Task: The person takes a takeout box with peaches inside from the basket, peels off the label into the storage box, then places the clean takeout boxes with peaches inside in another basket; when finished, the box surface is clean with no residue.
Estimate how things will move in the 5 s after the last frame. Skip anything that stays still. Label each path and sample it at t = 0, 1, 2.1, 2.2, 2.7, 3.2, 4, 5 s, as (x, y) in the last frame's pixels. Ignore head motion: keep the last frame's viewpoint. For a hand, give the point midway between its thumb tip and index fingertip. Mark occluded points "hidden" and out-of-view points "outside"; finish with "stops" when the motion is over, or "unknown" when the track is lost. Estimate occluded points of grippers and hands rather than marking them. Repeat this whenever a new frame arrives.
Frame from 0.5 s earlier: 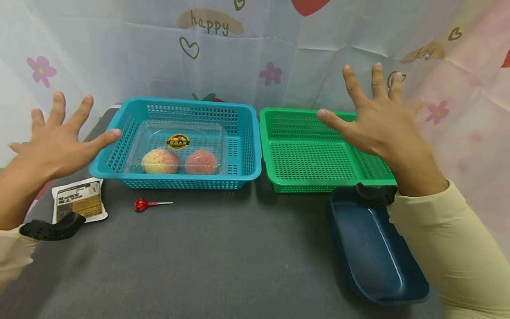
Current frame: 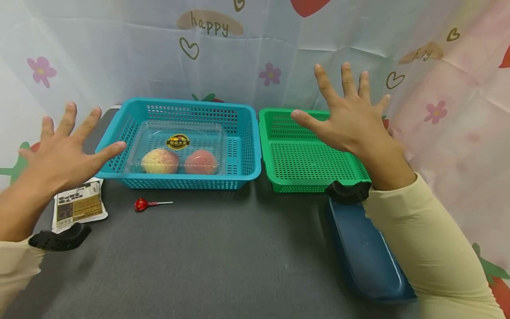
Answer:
left hand: (115, 128) (122, 148) (128, 158) stops
right hand: (302, 94) (253, 102) (222, 119) (220, 120) (213, 128) (210, 140) (207, 143) (216, 130)

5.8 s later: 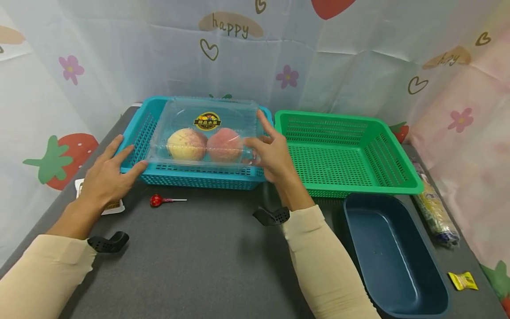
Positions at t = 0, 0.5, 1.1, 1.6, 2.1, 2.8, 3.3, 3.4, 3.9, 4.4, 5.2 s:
clear plastic takeout box with two peaches: (206, 134) (212, 139) (225, 159) (240, 180) (252, 202) (264, 231) (267, 236) stops
round black and yellow label: (207, 121) (215, 126) (229, 145) (245, 165) (257, 186) (268, 217) (271, 225) stops
right hand: (249, 126) (260, 132) (279, 152) (295, 172) (307, 193) (315, 220) (314, 227) stops

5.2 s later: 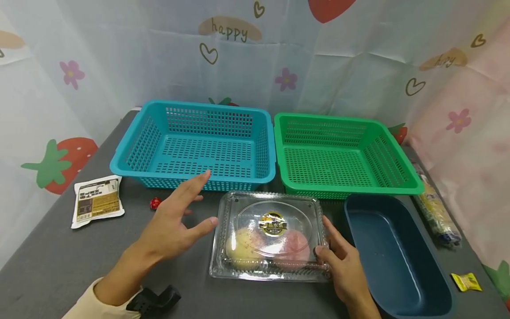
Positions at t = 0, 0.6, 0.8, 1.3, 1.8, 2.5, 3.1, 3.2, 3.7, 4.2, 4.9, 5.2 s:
round black and yellow label: (273, 225) (273, 225) (273, 225) (273, 225) (273, 225) (273, 225) (273, 225) (273, 225) (272, 224) (271, 223) (275, 213) (289, 209)
left hand: (212, 193) (234, 209) (236, 212) (238, 217) stops
right hand: (312, 225) (312, 225) (312, 226) (312, 225) (313, 228) (309, 194) (271, 197) (268, 200) (266, 209) (267, 208) (272, 198) (284, 193)

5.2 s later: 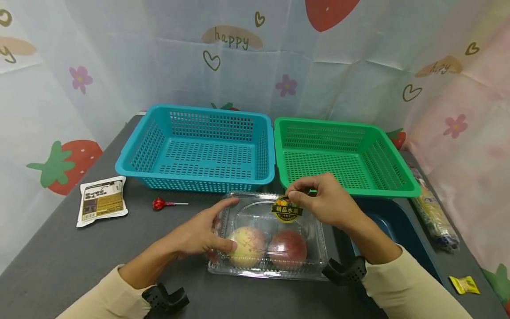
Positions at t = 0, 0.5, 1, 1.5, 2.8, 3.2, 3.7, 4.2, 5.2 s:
round black and yellow label: (287, 209) (328, 207) (358, 217) (372, 228) (370, 247) stops
right hand: (282, 194) (319, 190) (347, 199) (360, 211) (355, 230) (358, 225) (374, 200) (395, 171) (383, 180)

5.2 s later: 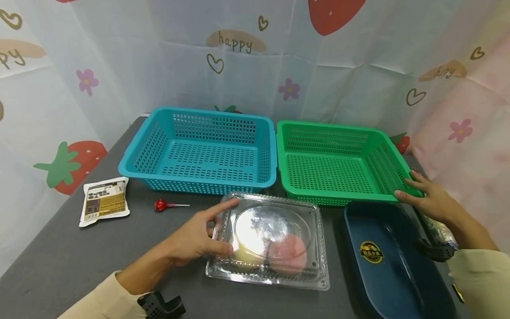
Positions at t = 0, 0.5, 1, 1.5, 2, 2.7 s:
clear plastic takeout box with two peaches: (269, 241) (279, 244) (307, 198) (333, 158) (350, 148) (348, 157)
left hand: (235, 220) (237, 214) (255, 175) (283, 140) (308, 131) (311, 142)

